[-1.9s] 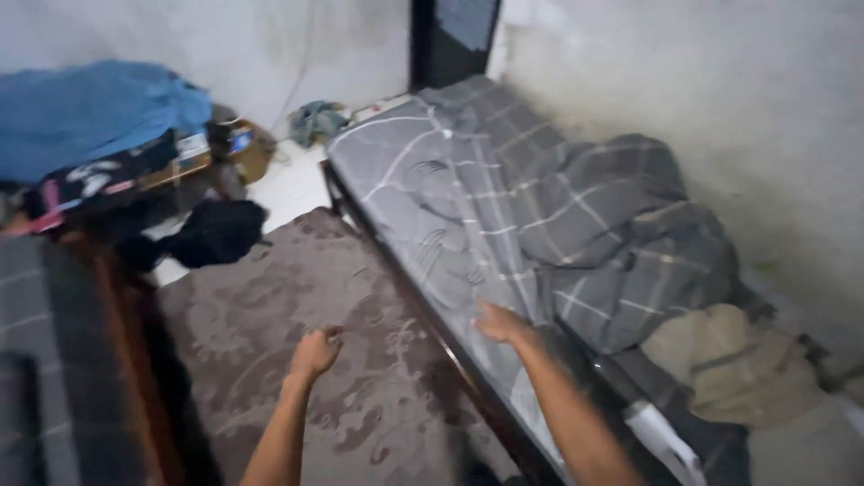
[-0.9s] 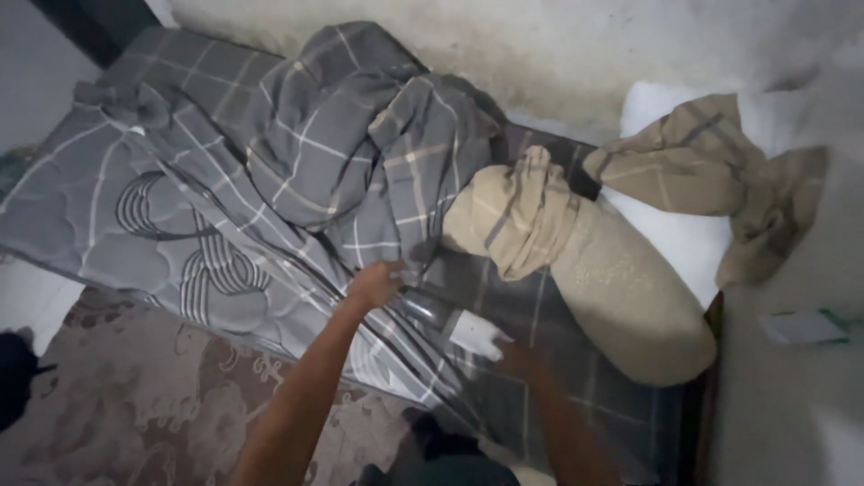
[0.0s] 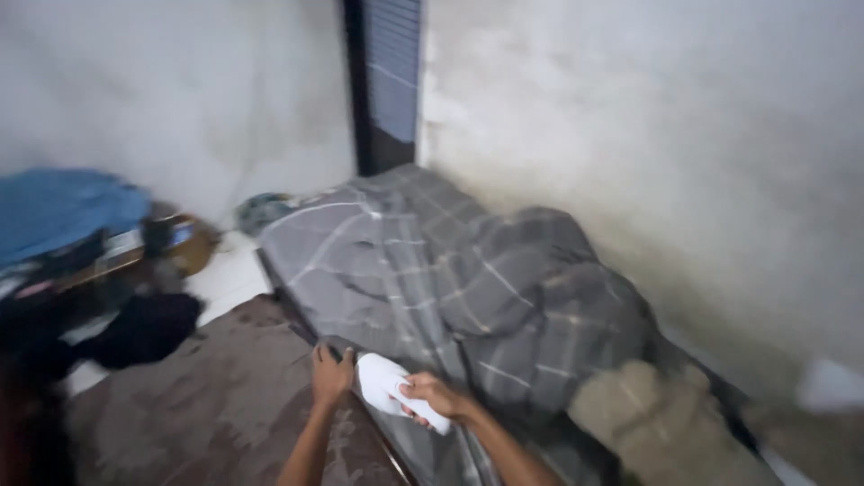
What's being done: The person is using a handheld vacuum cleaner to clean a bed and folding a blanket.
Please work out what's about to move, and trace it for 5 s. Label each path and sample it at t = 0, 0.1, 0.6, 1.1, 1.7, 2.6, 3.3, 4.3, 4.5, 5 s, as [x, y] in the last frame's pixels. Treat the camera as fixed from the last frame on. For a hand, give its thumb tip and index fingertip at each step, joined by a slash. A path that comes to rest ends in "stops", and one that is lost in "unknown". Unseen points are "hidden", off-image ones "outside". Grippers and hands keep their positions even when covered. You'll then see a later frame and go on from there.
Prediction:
white and grey handheld vacuum cleaner: [374, 378] [328, 393] outside outside outside outside outside outside outside outside
left hand: [349, 348]/[324, 340] [310, 359]/[278, 358] outside outside outside outside outside outside outside outside
right hand: [400, 387]/[399, 398] [366, 396]/[365, 410] [199, 483]/outside outside outside outside outside outside outside outside

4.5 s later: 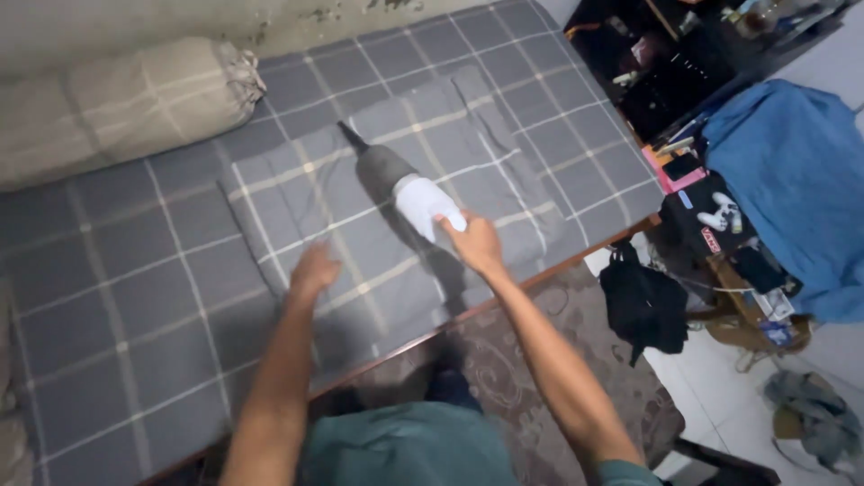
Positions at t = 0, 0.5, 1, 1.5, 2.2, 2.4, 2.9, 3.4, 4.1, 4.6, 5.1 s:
white and grey handheld vacuum cleaner: [412, 194] [345, 237] [441, 212] [492, 250] [530, 339] [567, 352] [434, 374] [382, 360] [520, 340] [407, 369] [322, 438]
left hand: [340, 262]/[327, 241] [308, 298]/[303, 273] [324, 313]/[310, 282] [384, 306]/[368, 279] [405, 315]/[393, 291] [382, 330]/[371, 299] [337, 334]/[320, 312] [356, 323]/[343, 319] [519, 309]/[504, 293] [400, 335]/[386, 327] [309, 396]/[297, 384]
right hand: [437, 217]/[455, 218] [356, 278]/[379, 272] [446, 241]/[470, 239] [501, 288]/[520, 279] [549, 380]/[564, 366] [575, 396]/[598, 390] [461, 429]/[477, 408] [398, 432]/[420, 408] [529, 410]/[547, 396] [430, 451]/[431, 416] outside

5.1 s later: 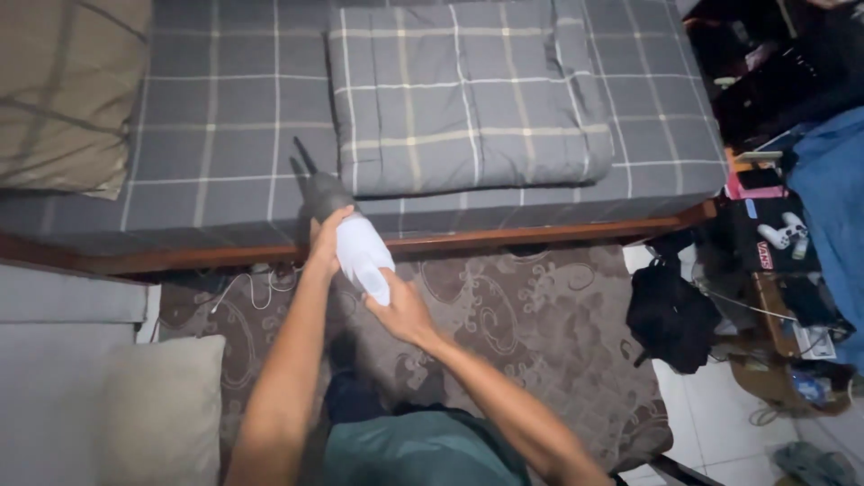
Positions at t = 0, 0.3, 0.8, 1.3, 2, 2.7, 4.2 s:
white and grey handheld vacuum cleaner: [351, 235] [348, 222] [343, 205] [330, 113] [321, 123] [328, 216] [344, 281]
left hand: [349, 206]/[340, 204] [354, 196]/[348, 196] [352, 175]/[345, 179] [331, 94]/[326, 89] [321, 108]/[315, 111] [334, 196]/[335, 187] [352, 255]/[334, 237]
right hand: [366, 296]/[370, 271] [345, 277]/[358, 259] [337, 264]/[349, 245] [328, 163]/[340, 150] [312, 167]/[328, 153] [303, 270]/[321, 253] [324, 351]/[343, 336]

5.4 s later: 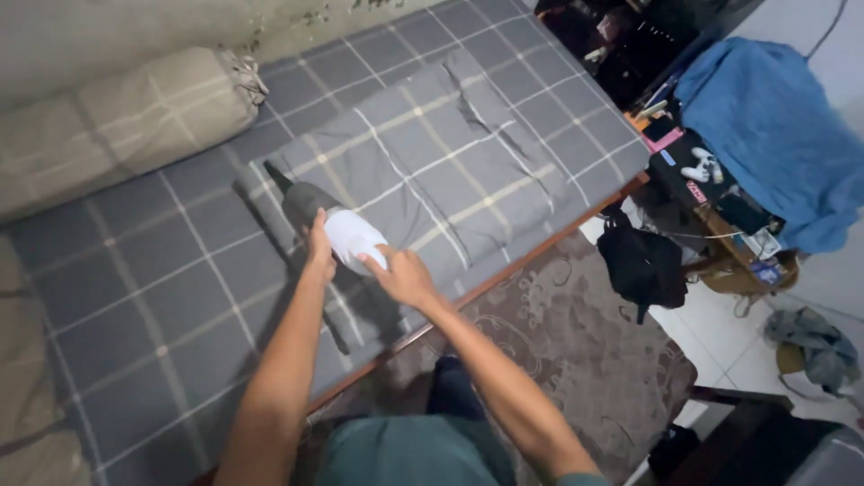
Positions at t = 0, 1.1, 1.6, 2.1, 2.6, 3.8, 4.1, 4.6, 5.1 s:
white and grey handheld vacuum cleaner: [340, 228] [504, 119] [522, 122] [476, 145] [509, 185] [537, 292] [520, 296] [468, 334] [422, 368]
left hand: [319, 205]/[307, 217] [479, 109]/[475, 118] [498, 112]/[507, 129] [451, 131]/[464, 139] [492, 169]/[495, 175] [532, 266]/[529, 265] [514, 268]/[504, 264] [459, 304]/[454, 297] [414, 333]/[395, 329]
right hand: [362, 257]/[373, 248] [531, 134]/[534, 136] [540, 141]/[542, 148] [487, 177]/[500, 170] [506, 213]/[517, 216] [528, 332]/[533, 332] [519, 347]/[523, 346] [469, 401]/[480, 389] [422, 451]/[434, 434]

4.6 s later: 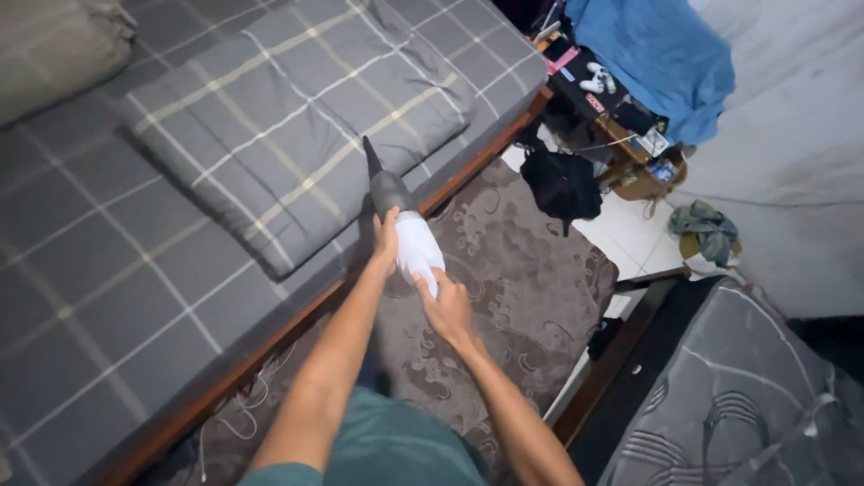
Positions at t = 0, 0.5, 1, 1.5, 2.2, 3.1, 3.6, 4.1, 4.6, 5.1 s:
white and grey handheld vacuum cleaner: [408, 227] [369, 267] [331, 319] [344, 315] [424, 243] [481, 145] [500, 125] [487, 146] [384, 199] [308, 227]
left hand: [395, 205]/[391, 206] [356, 243]/[338, 248] [317, 294]/[308, 295] [334, 289]/[309, 288] [402, 223]/[372, 231] [474, 130]/[436, 144] [493, 113]/[449, 127] [473, 136]/[434, 151] [365, 187]/[331, 210] [291, 213]/[264, 234]
right hand: [416, 274]/[425, 267] [377, 323]/[387, 313] [331, 394]/[345, 380] [359, 381]/[372, 364] [458, 280]/[460, 276] [515, 163]/[518, 163] [538, 138]/[539, 139] [530, 161]/[527, 165] [431, 216]/[428, 210] [343, 257]/[348, 248]

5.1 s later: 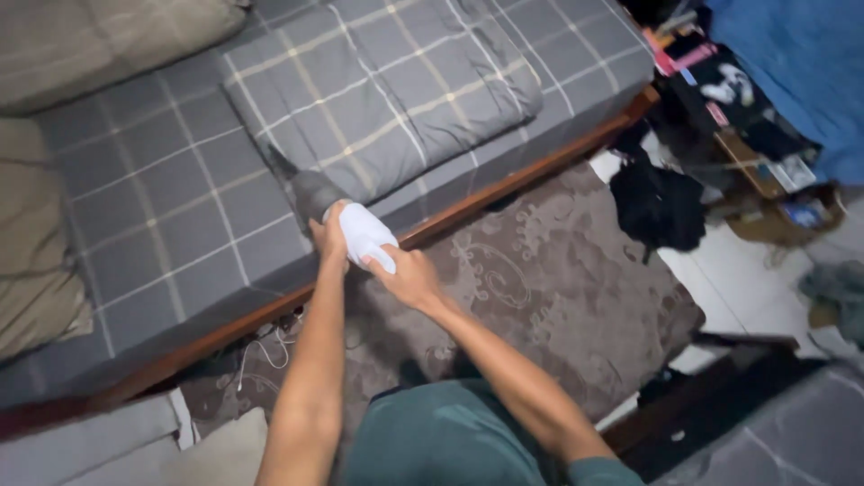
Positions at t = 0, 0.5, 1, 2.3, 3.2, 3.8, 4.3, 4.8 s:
white and grey handheld vacuum cleaner: [348, 220] [464, 204] [525, 153] [402, 124] [431, 89] [385, 77] [321, 100] [201, 185]
left hand: [339, 203]/[314, 215] [462, 188]/[435, 188] [524, 135]/[493, 140] [403, 108]/[385, 117] [431, 73]/[411, 72] [387, 57]/[362, 60] [285, 77]/[297, 78] [218, 176]/[154, 150]
right hand: [365, 259]/[376, 250] [477, 242]/[484, 240] [536, 202]/[545, 184] [416, 145]/[421, 155] [453, 127]/[443, 139] [416, 112]/[403, 127] [383, 142]/[374, 129] [270, 214]/[275, 210]

